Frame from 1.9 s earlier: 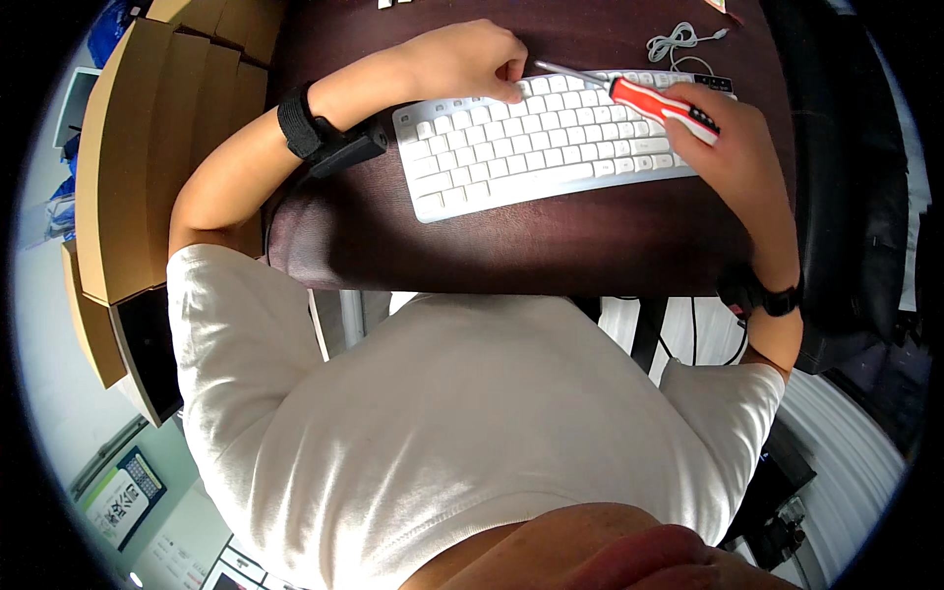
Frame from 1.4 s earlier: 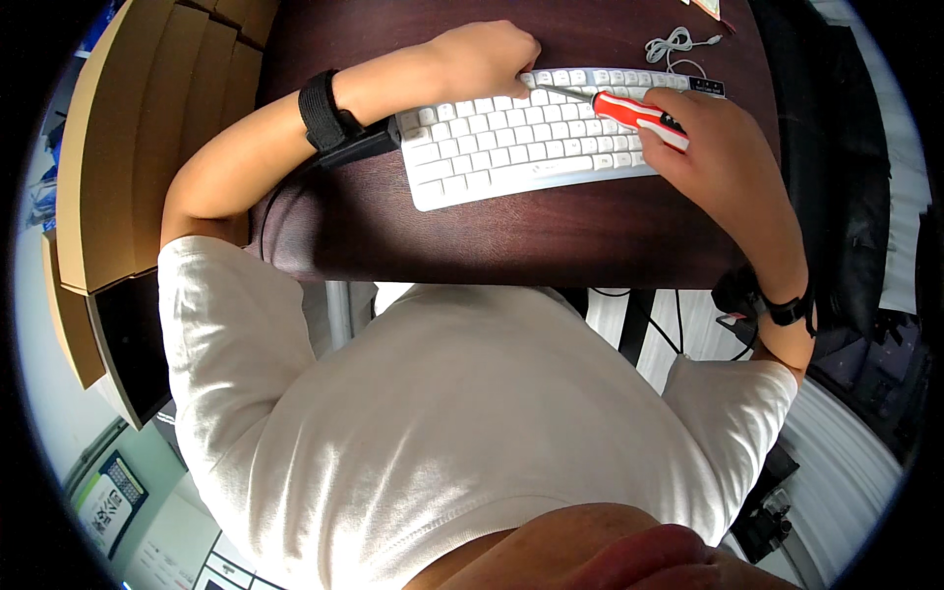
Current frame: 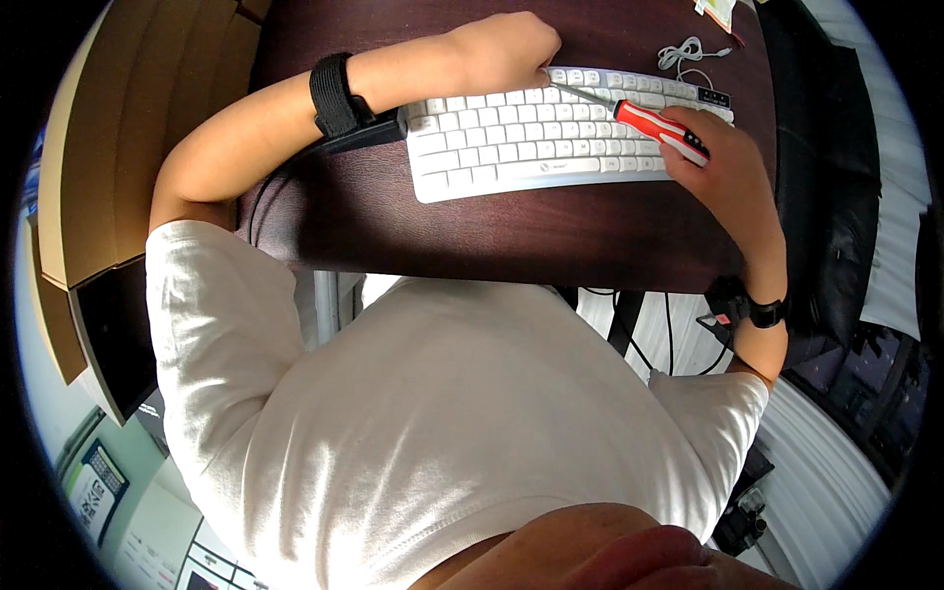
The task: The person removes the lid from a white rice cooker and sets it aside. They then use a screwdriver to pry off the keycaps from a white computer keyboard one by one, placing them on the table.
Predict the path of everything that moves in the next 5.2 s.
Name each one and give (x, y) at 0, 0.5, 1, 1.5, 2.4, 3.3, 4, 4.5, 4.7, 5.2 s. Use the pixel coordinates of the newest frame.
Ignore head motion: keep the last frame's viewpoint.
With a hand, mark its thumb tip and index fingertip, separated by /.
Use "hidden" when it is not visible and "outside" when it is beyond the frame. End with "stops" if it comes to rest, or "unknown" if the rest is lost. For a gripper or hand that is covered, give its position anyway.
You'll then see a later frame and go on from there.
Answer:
red and white screwdriver: (637, 117) (647, 121) (669, 127) (676, 125) (653, 133) (647, 90) (629, 77) (646, 115) (644, 117) (663, 134)
white keycap: (544, 71) outside outside outside hidden hidden hidden hidden hidden hidden
white keycap: (559, 75) (559, 75) (559, 75) (559, 75) (559, 75) (559, 75) (553, 74) (555, 73) (553, 70) outside
left hand: (547, 76)/(531, 64) (545, 0)/outside outside outside (549, 79)/(541, 55) (555, 88)/(541, 71) (554, 85)/(539, 70) (558, 78)/(541, 70) (558, 77)/(541, 69) outside
right hand: (669, 146)/(669, 115) (670, 156)/(671, 131) (679, 160)/(684, 139) (684, 160)/(688, 141) (685, 163)/(687, 134) (683, 106)/(686, 85) (668, 89)/(665, 65) (678, 142)/(679, 110) (675, 147)/(676, 116) (689, 167)/(690, 142)

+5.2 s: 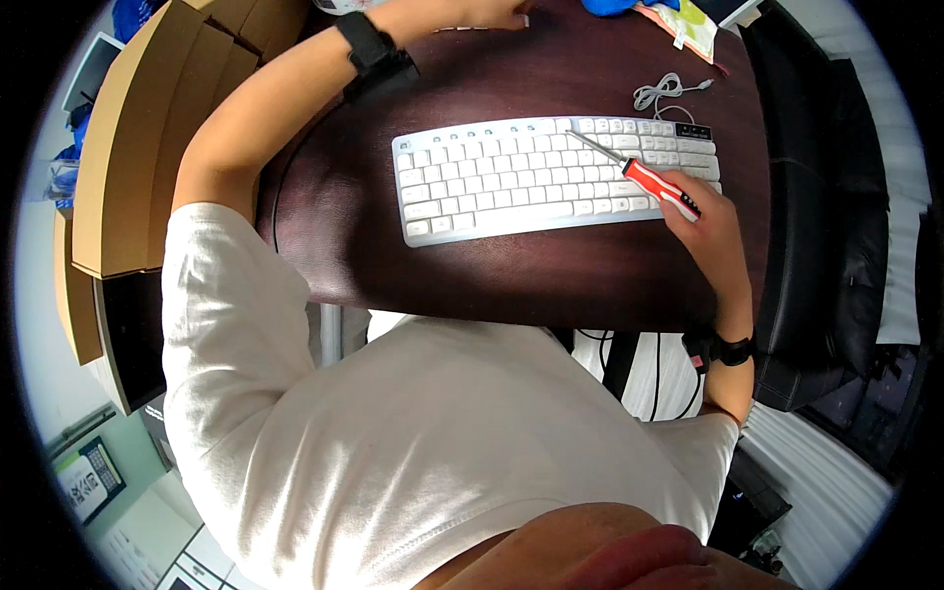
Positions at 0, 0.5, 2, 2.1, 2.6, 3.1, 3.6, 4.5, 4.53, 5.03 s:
red and white screwdriver: (639, 173) (639, 182) (606, 112) (604, 109) (632, 137) (634, 154) (655, 169) (647, 163) (646, 161) (638, 144)
white keycap: (525, 21) (502, 25) hidden hidden hidden hidden hidden hidden hidden hidden
left hand: (518, 24)/(513, 16) (494, 25)/(493, 14) (545, 136)/(540, 117) (544, 136)/(539, 117) (548, 131)/(540, 115) (551, 114)/(542, 103) (516, 25)/(511, 17) (562, 127)/(557, 107) (563, 130)/(558, 112) (565, 137)/(558, 118)
right hand: (666, 203)/(666, 177) (664, 210)/(664, 187) (646, 123)/(654, 105) (641, 118)/(649, 101) (662, 150)/(660, 126) (660, 175)/(659, 150) (676, 195)/(676, 171) (675, 187)/(677, 159) (675, 184)/(677, 156) (673, 157)/(673, 133)

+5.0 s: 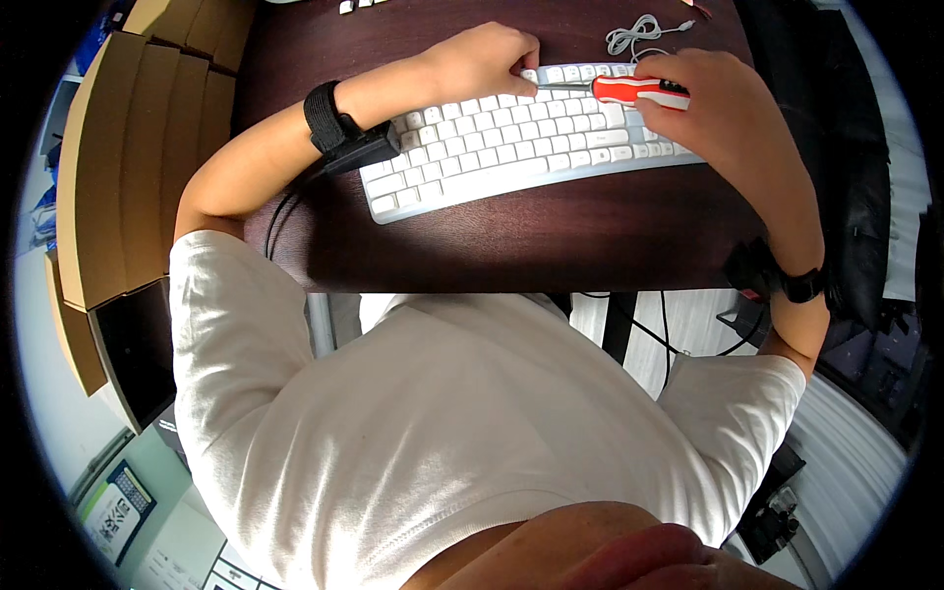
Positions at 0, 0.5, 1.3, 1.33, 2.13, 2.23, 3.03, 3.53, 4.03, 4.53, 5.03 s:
red and white screwdriver: (612, 88) (610, 76) (625, 94) (625, 94) (650, 111) (657, 119) (660, 105) (627, 86) (612, 82) (636, 123) (657, 132)
white keycap: (529, 75) (529, 76) (530, 74) (530, 73) outside hidden hidden hidden hidden hidden hidden
white keycap: (553, 74) (553, 74) (553, 74) (553, 74) (553, 74) (553, 74) (553, 74) (553, 74) (556, 72) (556, 73) outside
left hand: (534, 90)/(526, 71) (536, 90)/(530, 71) (535, 81)/(525, 72) (535, 81)/(525, 72) outside outside (530, 22)/outside (553, 86)/(545, 66) (556, 86)/(544, 68) (560, 80)/(544, 68) outside
right hand: (653, 99)/(651, 74) (651, 84)/(644, 56) (652, 112)/(645, 88) (652, 110)/(645, 87) (675, 130)/(671, 110) (679, 139)/(675, 119) (691, 126)/(688, 103) (660, 99)/(664, 76) (630, 88)/(637, 59) (660, 151)/(667, 129) (673, 163)/(680, 142)

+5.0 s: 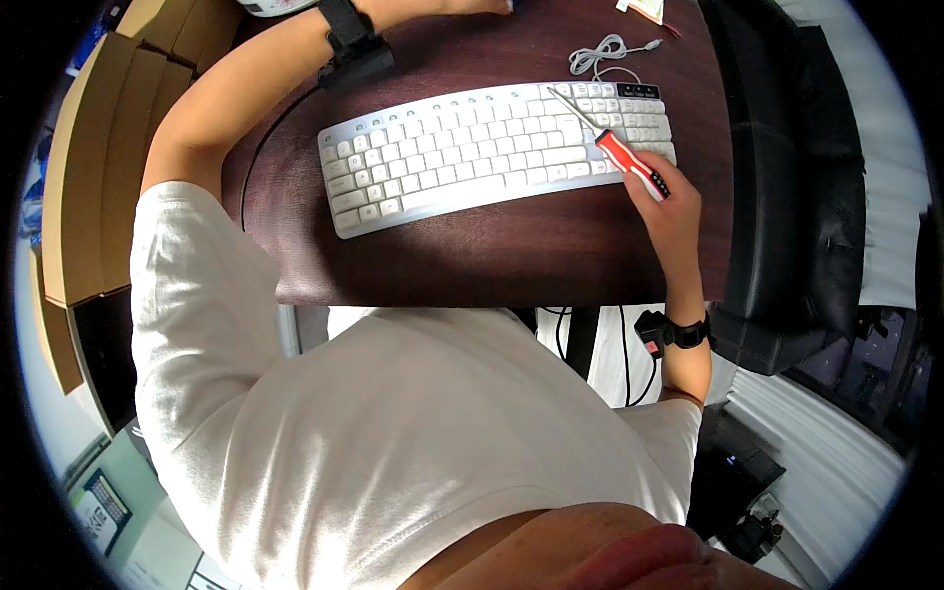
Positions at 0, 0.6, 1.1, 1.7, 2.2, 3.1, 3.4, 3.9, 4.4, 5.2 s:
red and white screwdriver: (612, 146) (602, 147) (614, 134) (595, 101) (597, 109) (630, 151) (628, 153) (633, 133) (614, 94) (610, 67)
white keycap: (510, 4) hidden hidden hidden hidden (478, 4) stops
left hand: (504, 10)/(498, 1) (477, 7)/outside (508, 53)/(505, 36) (529, 106)/(521, 84) (531, 101)/(515, 86) (505, 4)/(493, 1) (499, 13)/(493, 4) (521, 28)/(518, 7) (542, 110)/(534, 82) (543, 95)/(531, 87)
right hand: (628, 175)/(635, 155) (618, 175)/(627, 154) (639, 165)/(644, 140) (619, 113)/(619, 79) (622, 126)/(626, 92) (648, 176)/(654, 155) (646, 180)/(651, 158) (658, 158)/(663, 137) (647, 109)/(645, 81) (635, 73)/(644, 59)

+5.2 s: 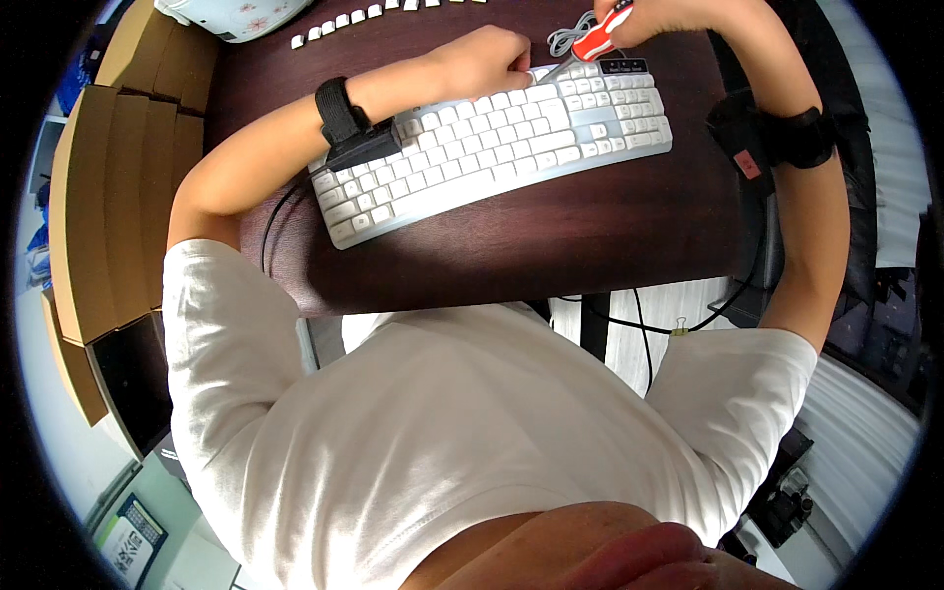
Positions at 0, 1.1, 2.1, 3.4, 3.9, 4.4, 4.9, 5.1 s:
red and white screwdriver: (590, 46) (621, 86) (648, 124) (611, 103) (617, 117) (649, 117) (663, 112) (687, 103)
white keycap: (527, 75) (528, 75) hidden outside stops
white keycap: (541, 72) (541, 72) (541, 72) (544, 74) (545, 69) outside stops
left hand: (530, 82)/(518, 75) (531, 83)/(516, 74) outside (545, 90)/(526, 70) (545, 81)/(524, 70) outside (525, 5)/outside (542, 47)/(527, 29)
right hand: (616, 50)/(626, 33) (648, 103)/(641, 78) (670, 146)/(667, 120) (633, 126)/(637, 100) (637, 143)/(638, 116) (660, 140)/(659, 123) (675, 133)/(670, 118) (691, 122)/(692, 109)

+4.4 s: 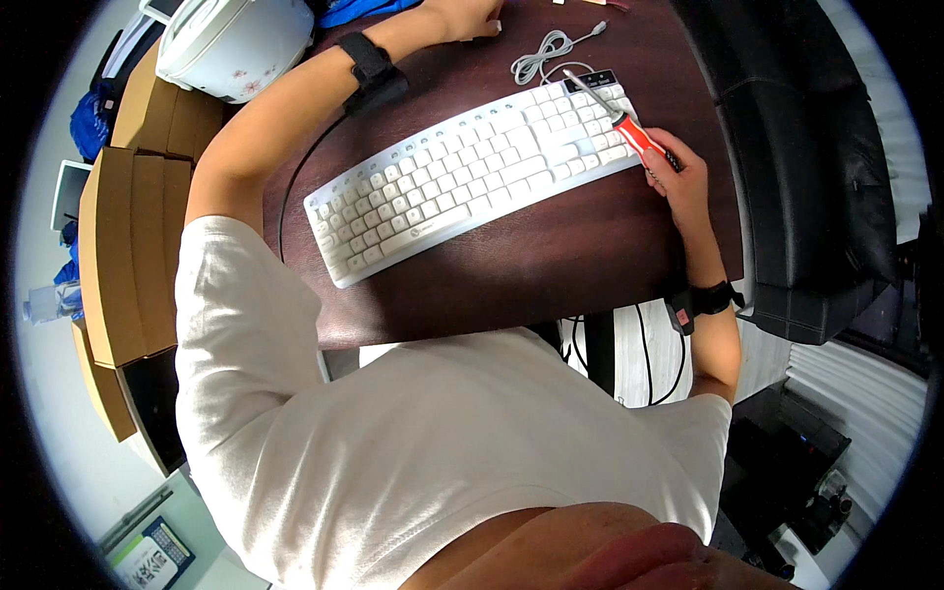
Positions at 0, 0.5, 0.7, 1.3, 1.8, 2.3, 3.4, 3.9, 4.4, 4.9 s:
red and white screwdriver: (628, 128) (643, 121) (666, 107) (625, 135) (580, 127) (576, 139) (627, 161) (605, 142) (565, 107) (607, 139)
white computer keyboard: (475, 173) (475, 173) (475, 173) (455, 189) stops
white keycap: (525, 100) (525, 100) (525, 100) (525, 100) (502, 121) (503, 119) hidden (517, 27) hidden hidden
white keycap: (541, 94) (541, 94) (541, 94) (541, 94) (541, 94) (541, 94) (541, 94) (541, 94) (518, 118) (523, 113)
left hand: (495, 29)/(484, 19) (496, 35)/(481, 22) (511, 76)/(497, 60) (499, 131)/(483, 111) (504, 129)/(498, 110) (507, 130)/(500, 113) (513, 31)/(504, 22) (518, 108)/(512, 86) (516, 128)/(511, 111) (525, 120)/(517, 108)
right hand: (642, 151)/(640, 133) (657, 141)/(653, 126) (672, 127)/(674, 113) (640, 160)/(639, 141) (613, 140)/(607, 113) (602, 152)/(607, 134) (645, 186)/(652, 166) (633, 159)/(635, 138) (594, 108)/(600, 91) (635, 156)/(636, 134)

